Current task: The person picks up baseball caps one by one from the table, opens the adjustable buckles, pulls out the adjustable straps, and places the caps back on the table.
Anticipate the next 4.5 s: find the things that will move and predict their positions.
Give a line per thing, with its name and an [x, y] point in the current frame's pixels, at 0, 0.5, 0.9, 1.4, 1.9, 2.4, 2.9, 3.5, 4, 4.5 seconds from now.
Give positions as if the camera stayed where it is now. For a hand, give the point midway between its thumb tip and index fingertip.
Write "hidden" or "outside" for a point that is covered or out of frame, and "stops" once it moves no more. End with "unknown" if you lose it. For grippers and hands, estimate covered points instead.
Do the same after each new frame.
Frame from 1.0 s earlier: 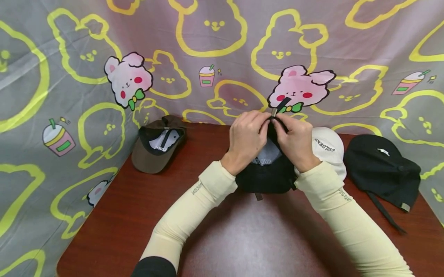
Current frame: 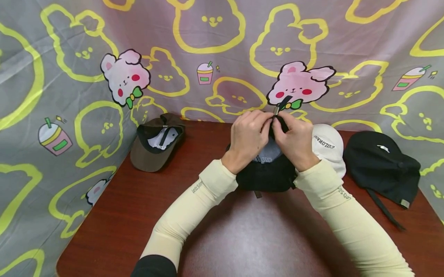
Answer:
left hand: [272, 115] [270, 117] [271, 113] [271, 111] [272, 112] [271, 110] [272, 108] [271, 110] [272, 112] [264, 109]

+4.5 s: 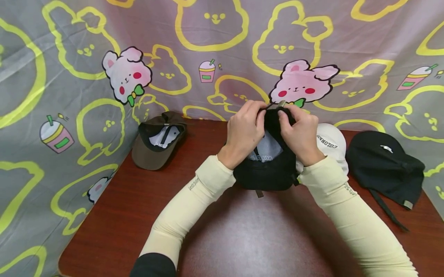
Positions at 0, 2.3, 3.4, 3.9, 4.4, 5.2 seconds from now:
black COLORADO baseball cap: [266, 154] [217, 105] [211, 138] stops
olive-brown baseball cap with pale lining: [160, 142] [160, 142] [160, 142] [160, 142] [169, 135] [170, 135]
left hand: [267, 108] [218, 77] [215, 161] [183, 126] [168, 129] [161, 122]
right hand: [282, 109] [299, 139] [283, 155] [280, 159] [279, 159] [285, 160]

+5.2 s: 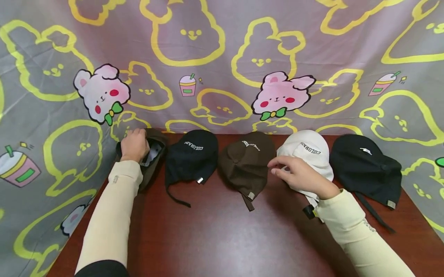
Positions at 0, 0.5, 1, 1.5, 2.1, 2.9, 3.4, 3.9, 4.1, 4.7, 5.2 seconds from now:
olive-brown baseball cap with pale lining: [147, 156] [136, 145] [156, 134] [212, 149] [254, 163] [262, 166] [264, 168] [267, 168] [265, 161] [265, 170] [263, 173]
left hand: [142, 138] [122, 114] [148, 82] [215, 101] [257, 115] [269, 115] [269, 117] [273, 105] [275, 105] [265, 121] [266, 116]
right hand: [271, 170] [269, 171] [268, 168] [263, 140] [259, 118] [268, 122] [268, 123] [270, 119] [269, 120] [269, 123] [268, 118]

